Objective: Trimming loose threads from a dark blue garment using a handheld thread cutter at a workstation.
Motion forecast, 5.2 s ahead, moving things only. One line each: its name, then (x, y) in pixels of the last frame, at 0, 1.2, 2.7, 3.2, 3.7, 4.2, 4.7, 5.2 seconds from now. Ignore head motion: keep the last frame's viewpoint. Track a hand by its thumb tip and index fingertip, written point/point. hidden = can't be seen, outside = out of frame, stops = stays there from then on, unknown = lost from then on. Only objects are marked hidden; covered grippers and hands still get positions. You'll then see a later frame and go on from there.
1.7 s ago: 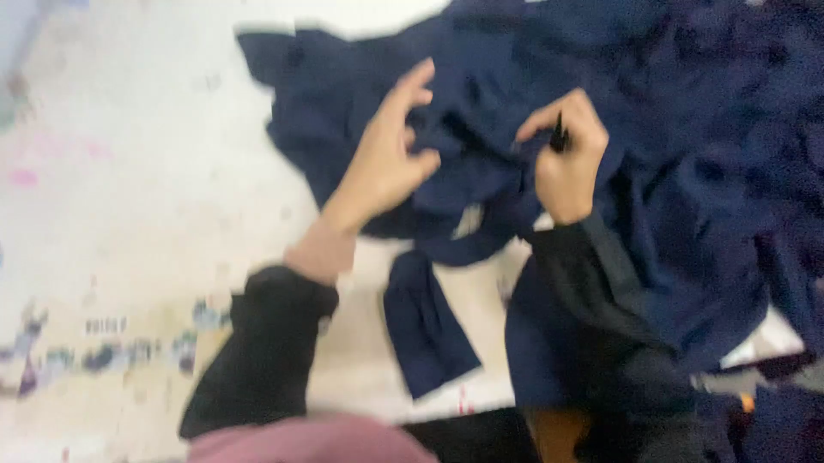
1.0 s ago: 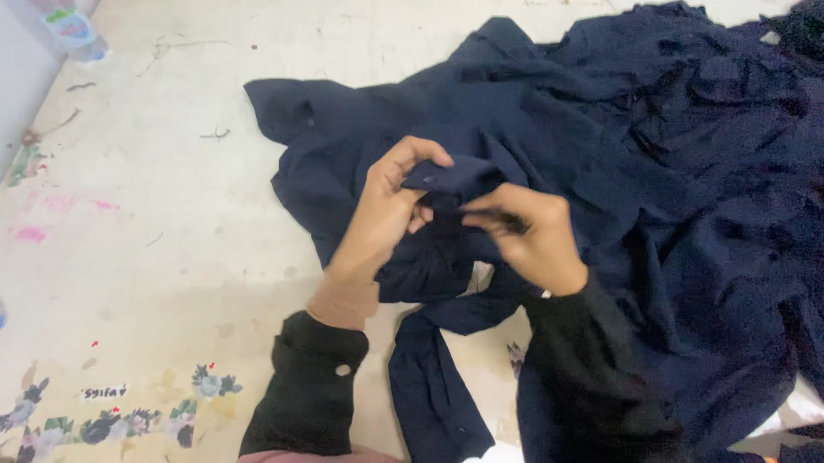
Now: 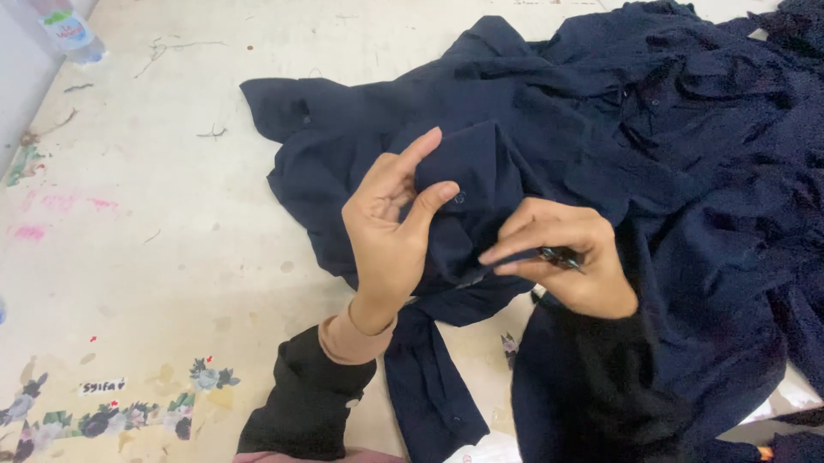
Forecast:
dark blue shirt: (438, 180) (464, 188) (452, 198) (460, 191) (461, 205) (459, 201) (467, 203) (480, 209)
black and teal thread snips: (556, 257) (552, 220) (623, 232) (672, 228) (632, 216) (619, 282) (617, 250) (582, 266)
left hand: (453, 182)/(431, 134) (505, 226)/(458, 160) (483, 231)/(486, 194) (475, 229)/(511, 213) (519, 251)/(508, 268) (514, 249)/(522, 242) (541, 281)/(519, 258) (516, 248)/(526, 244)
right hand: (483, 267)/(484, 261) (509, 213)/(533, 238) (740, 198)/(683, 249) (704, 198)/(628, 186) (564, 198)/(582, 197) (525, 245)/(544, 227) (546, 231)/(545, 246) (558, 233)/(536, 238)

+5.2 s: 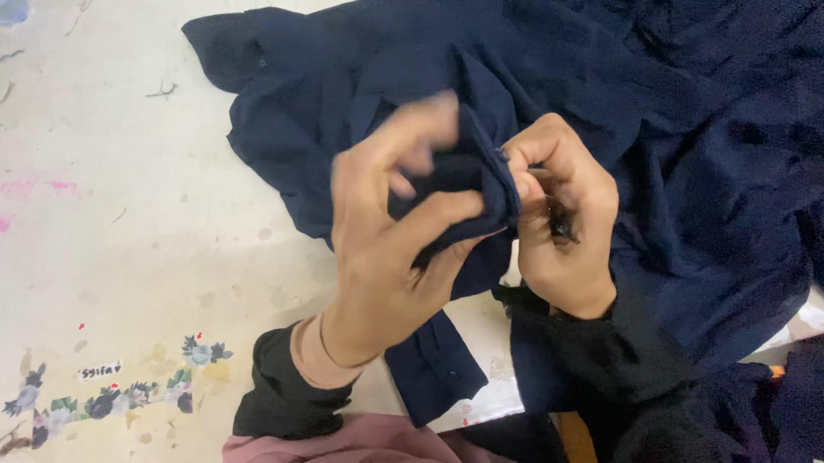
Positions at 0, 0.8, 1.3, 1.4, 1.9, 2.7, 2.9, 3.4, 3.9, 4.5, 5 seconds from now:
dark blue shirt: (431, 161) (442, 148) (439, 149) (438, 147) (427, 148) (421, 140) (428, 139) (431, 138) (431, 135) (430, 136) (441, 135)
black and teal thread snips: (561, 223) (610, 218) (605, 223) (620, 212) (562, 191) (607, 227) (586, 228) (572, 297) (607, 214) (569, 220) (572, 262)
left hand: (478, 208)/(493, 199) (491, 220)/(500, 215) (495, 230)/(497, 222) (505, 236)/(505, 221) (493, 231)/(495, 219) (473, 216)/(479, 205) (444, 205)/(477, 196) (441, 214)/(446, 217) (466, 228)/(464, 219) (480, 238)/(481, 225) (474, 218)/(488, 200)
right hand: (526, 185)/(508, 189) (553, 191)/(535, 212) (546, 196)/(526, 200) (569, 170)/(547, 183) (526, 212)/(529, 163) (513, 197)/(515, 186) (508, 186)/(514, 196) (729, 283)/(720, 291) (595, 253)/(618, 162) (536, 226)/(554, 208) (515, 201)/(513, 195)

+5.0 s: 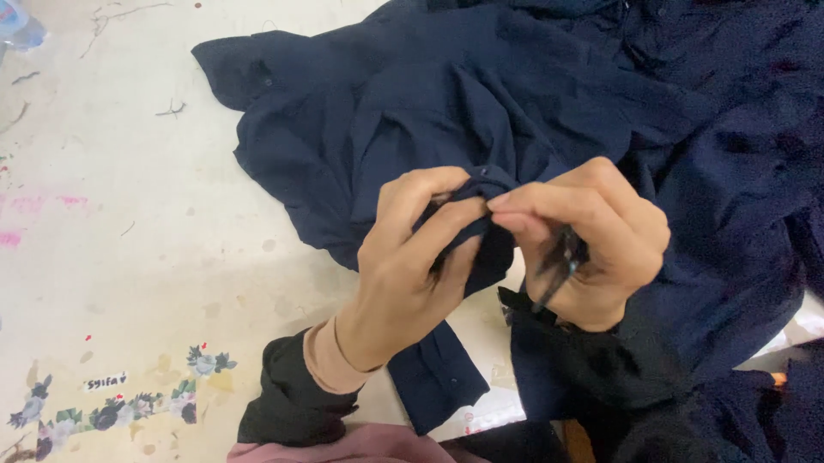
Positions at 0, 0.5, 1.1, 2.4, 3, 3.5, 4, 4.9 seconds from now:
dark blue shirt: (438, 148) (444, 160) (438, 142) (422, 170) (430, 167) (440, 156) (440, 155) (393, 242)
black and teal thread snips: (561, 264) (552, 199) (629, 158) (582, 235) (644, 242) (584, 204) (578, 200) (574, 246)
left hand: (469, 224)/(483, 208) (489, 210)/(472, 205) (288, 200)/(357, 230) (447, 194)/(393, 173) (454, 201)/(415, 181) (467, 224)/(449, 206) (467, 224)/(457, 204) (293, 327)/(272, 295)
right hand: (506, 208)/(505, 203) (502, 224)/(476, 168) (578, 124)/(575, 170) (479, 258)/(505, 184) (580, 185)/(577, 175) (561, 210)/(573, 168) (563, 191)/(565, 178) (511, 228)/(518, 232)

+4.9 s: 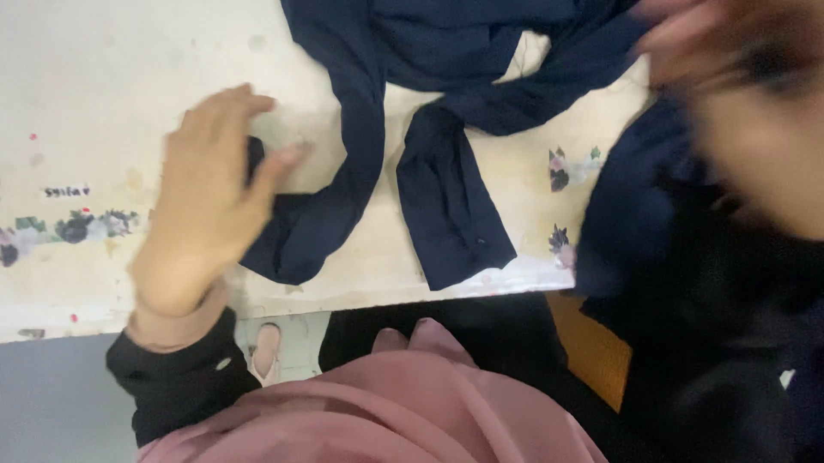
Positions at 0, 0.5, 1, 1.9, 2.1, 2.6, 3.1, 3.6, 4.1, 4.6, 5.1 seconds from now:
dark blue shirt: (444, 51) outside (410, 69) (446, 64) (445, 62) outside outside outside (425, 74) (427, 85) (432, 88)
black and teal thread snips: (766, 64) (708, 182) (669, 123) (612, 38) (752, 13) outside (785, 115) (552, 174) (629, 276) (647, 366) (590, 246)
left hand: (301, 148)/(269, 103) (214, 174)/(182, 126) (43, 144)/outside (264, 18)/(251, 23) outside unknown
right hand: (662, 26)/(667, 37) (681, 154)/(658, 148) outside (594, 33)/(598, 25) outside unknown

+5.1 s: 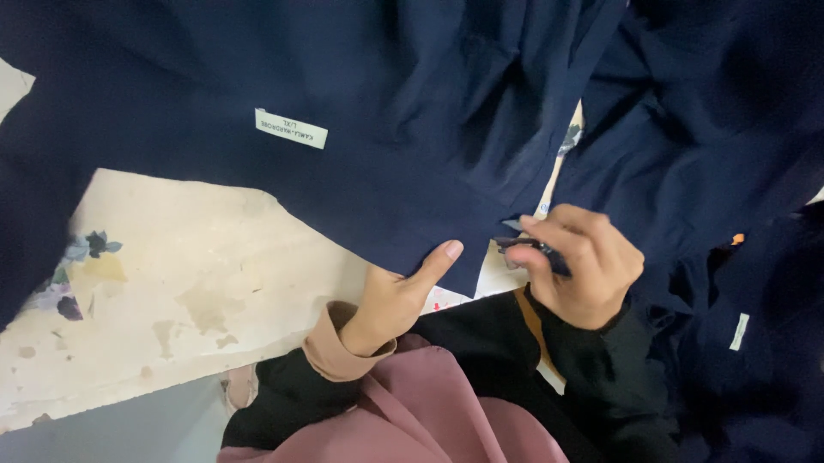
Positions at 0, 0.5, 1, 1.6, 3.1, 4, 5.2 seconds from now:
dark blue shirt: (322, 96) (321, 98) (337, 94) (349, 89) (346, 89) (341, 109) (346, 149)
black and teal thread snips: (528, 243) (561, 250) (565, 256) (585, 295) (572, 268) (606, 321) (513, 296)
left hand: (447, 245)/(441, 204) (449, 253)/(437, 206) (462, 221)/(444, 183) (484, 241)/(485, 223) (486, 261)/(479, 220) (430, 253)/(431, 219) (446, 318)/(439, 328)
right hand: (507, 244)/(526, 219) (547, 247)/(565, 222) (522, 224)/(515, 233) (549, 331)/(551, 271) (536, 289)/(583, 243) (589, 311)/(545, 297) (467, 275)/(476, 285)

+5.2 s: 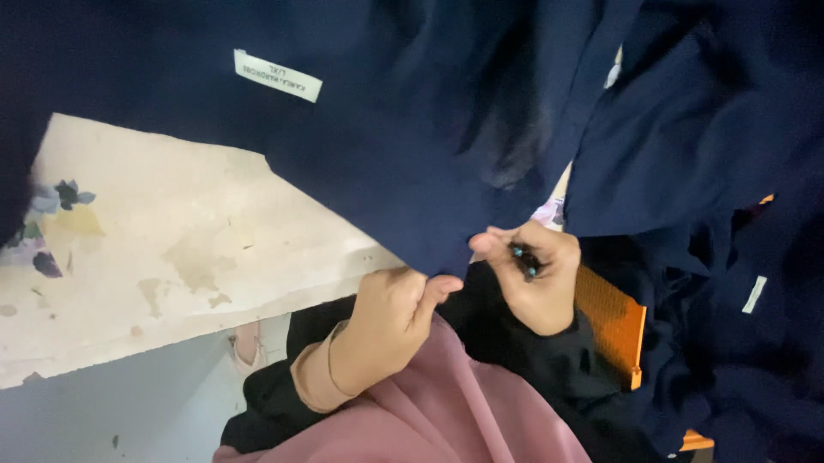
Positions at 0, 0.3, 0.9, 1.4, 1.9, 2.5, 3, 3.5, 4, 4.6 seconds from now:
dark blue shirt: (335, 84) (337, 102) (342, 103) (280, 46) outside outside outside outside outside outside
black and teal thread snips: (525, 260) (534, 263) (498, 310) (534, 213) (507, 63) (385, 166) (505, 146) (516, 212) (530, 309) (479, 214)
left hand: (451, 282)/(443, 293) (430, 303)/(416, 323) (432, 315)/(420, 331) (429, 288)/(397, 289) (289, 153)/(357, 155) (279, 187)/(343, 161) (291, 197)/(322, 186) (399, 220)/(360, 146) (414, 217)/(409, 229) (415, 260)/(407, 260)
right hand: (475, 237)/(484, 248) (489, 236)/(494, 245) (478, 326)/(488, 297) (507, 171)/(472, 193) (439, 55)/(425, 14) (368, 194)/(371, 151) (471, 161)/(509, 104) (453, 188)/(452, 195) (478, 344)/(496, 262) (457, 218)/(467, 209)

